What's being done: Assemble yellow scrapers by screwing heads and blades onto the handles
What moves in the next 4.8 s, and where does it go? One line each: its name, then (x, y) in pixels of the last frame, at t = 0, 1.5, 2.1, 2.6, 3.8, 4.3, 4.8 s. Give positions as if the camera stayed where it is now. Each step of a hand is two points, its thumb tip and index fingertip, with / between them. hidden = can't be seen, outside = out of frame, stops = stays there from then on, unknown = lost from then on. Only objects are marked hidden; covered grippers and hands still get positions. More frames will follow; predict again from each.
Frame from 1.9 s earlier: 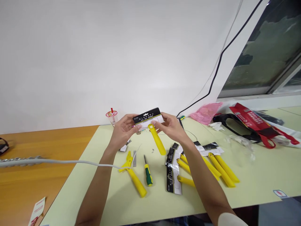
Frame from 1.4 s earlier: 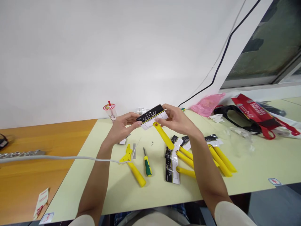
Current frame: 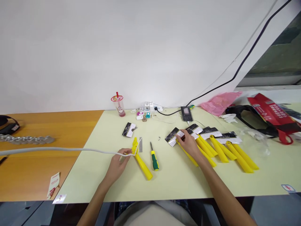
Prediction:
yellow scraper head plate: (135, 145) (132, 135) (125, 133) (126, 131) (133, 137) (132, 150) (125, 139)
left hand: (131, 153)/(132, 152) (135, 128)/(132, 129) (129, 125)/(128, 128) (132, 127)/(132, 130) (137, 137)/(137, 135) (136, 151)/(137, 150) (126, 139)/(129, 138)
right hand: (177, 135)/(178, 132) (149, 143)/(149, 142) (142, 153)/(146, 150) (139, 163)/(144, 161) (157, 153)/(147, 154) (157, 163)/(154, 156) (159, 149)/(158, 150)

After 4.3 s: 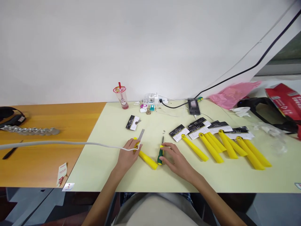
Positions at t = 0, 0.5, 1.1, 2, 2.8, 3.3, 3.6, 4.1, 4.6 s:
yellow scraper head plate: (136, 144) (128, 133) (128, 129) stops
left hand: (140, 144)/(141, 143) (130, 133)/(133, 131) (131, 128)/(133, 128) stops
right hand: (162, 157)/(159, 150) (163, 143)/(162, 144) (166, 132)/(165, 132) (166, 127)/(165, 130) (168, 117)/(169, 119) (167, 122)/(169, 126) (164, 127)/(165, 128) (164, 128)/(164, 130) (165, 128)/(164, 131)

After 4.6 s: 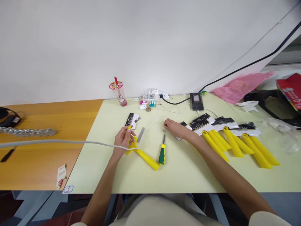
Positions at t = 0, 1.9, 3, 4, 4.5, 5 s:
yellow scraper handle: (145, 157) (145, 157) (141, 154) (131, 131) (152, 104) (176, 89)
yellow scraper head plate: (128, 130) (126, 133) (124, 142) (109, 116) (118, 93) (133, 89)
left hand: (131, 128)/(133, 127) (124, 127)/(132, 132) (122, 139)/(121, 136) (125, 124)/(115, 125) (142, 94)/(136, 96) (147, 83)/(145, 82)
right hand: (166, 126)/(165, 129) (154, 157)/(175, 192) (140, 161)/(142, 152) (138, 139)/(140, 127) (152, 102)/(149, 112) (171, 95)/(179, 95)

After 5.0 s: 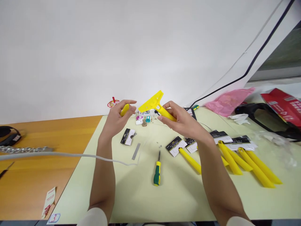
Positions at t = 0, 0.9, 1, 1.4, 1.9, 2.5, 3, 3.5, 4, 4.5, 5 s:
yellow scraper handle: (161, 110) (163, 115) (164, 114) (162, 117) (161, 118) (161, 121) (162, 120) (169, 117) (179, 110) (185, 111) (183, 112)
yellow scraper head plate: (125, 110) (128, 116) (129, 117) (130, 113) (137, 110) (152, 114) (152, 113) (159, 109) (171, 103) (175, 101) (174, 103)
left hand: (136, 105)/(137, 103) (137, 118)/(135, 120) (138, 119)/(135, 122) (137, 116)/(133, 116) (138, 114)/(138, 114) (149, 116)/(148, 117) (142, 109)/(141, 111) (140, 148)/(135, 141) (134, 145)/(129, 137) (135, 147)/(134, 140) (134, 144)/(135, 139)
right hand: (157, 116)/(165, 115) (155, 116)/(165, 120) (154, 115)/(165, 121) (151, 117)/(161, 122) (151, 117)/(160, 124) (148, 121)/(155, 126) (150, 117)/(160, 126) (157, 114)/(171, 123) (169, 108)/(178, 119) (174, 107)/(183, 118) (172, 108)/(183, 118)

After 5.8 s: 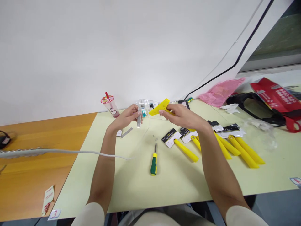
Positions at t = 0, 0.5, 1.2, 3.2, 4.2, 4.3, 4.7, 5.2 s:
yellow scraper with black-and-white card: (179, 144) (179, 144) (172, 139) (173, 150) stops
yellow scraper handle: (167, 112) (163, 152) (149, 141) hidden (123, 153) (124, 154) (129, 156) (129, 156)
yellow scraper head plate: (159, 107) (150, 138) (140, 129) hidden (114, 149) (114, 149) hidden hidden
gray metal blade: (139, 117) (137, 133) (123, 124) hidden (109, 149) (109, 146) hidden hidden
yellow scraper with black-and-white card: hidden (191, 143) (191, 143) (191, 143) (191, 143) (191, 143) (191, 143) (195, 149)
left hand: (143, 113)/(140, 114) (151, 141)/(144, 142) (139, 130)/(134, 133) unknown
right hand: (159, 112)/(168, 118) (151, 142)/(156, 150) (166, 149)/(174, 128) (194, 130)/(200, 124) (197, 131)/(203, 130) (195, 132)/(201, 128) (192, 134)/(197, 127) (191, 140)/(194, 132)

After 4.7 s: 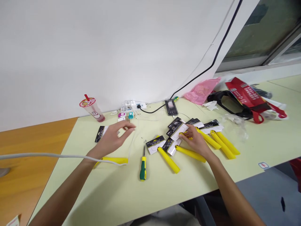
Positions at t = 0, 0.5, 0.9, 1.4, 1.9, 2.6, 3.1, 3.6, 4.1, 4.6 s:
yellow scraper with black-and-white card: (200, 132) (200, 132) (200, 132) (200, 132) (205, 133) (214, 139) (219, 142) (219, 146) (224, 142) (203, 136)
yellow scraper with black-and-white card: hidden hidden hidden hidden hidden (197, 128) (197, 128) (199, 133) (209, 122) (173, 112)
left hand: (134, 128)/(134, 129) (171, 125)/(173, 127) (181, 131)/(182, 131) (178, 126)/(178, 120) (185, 125)/(186, 123) (191, 133)/(186, 125) (194, 137)/(195, 137) (195, 135)/(192, 128) (198, 122)/(200, 122) (160, 112)/(164, 113)
right hand: (179, 134)/(183, 126) (179, 139)/(181, 131) (180, 140)/(181, 136) (195, 133)/(201, 128) (202, 135)/(204, 132) (211, 140)/(213, 140) (216, 145)/(219, 144) (217, 148)/(220, 146) (221, 143)/(225, 143) (202, 137)/(202, 136)

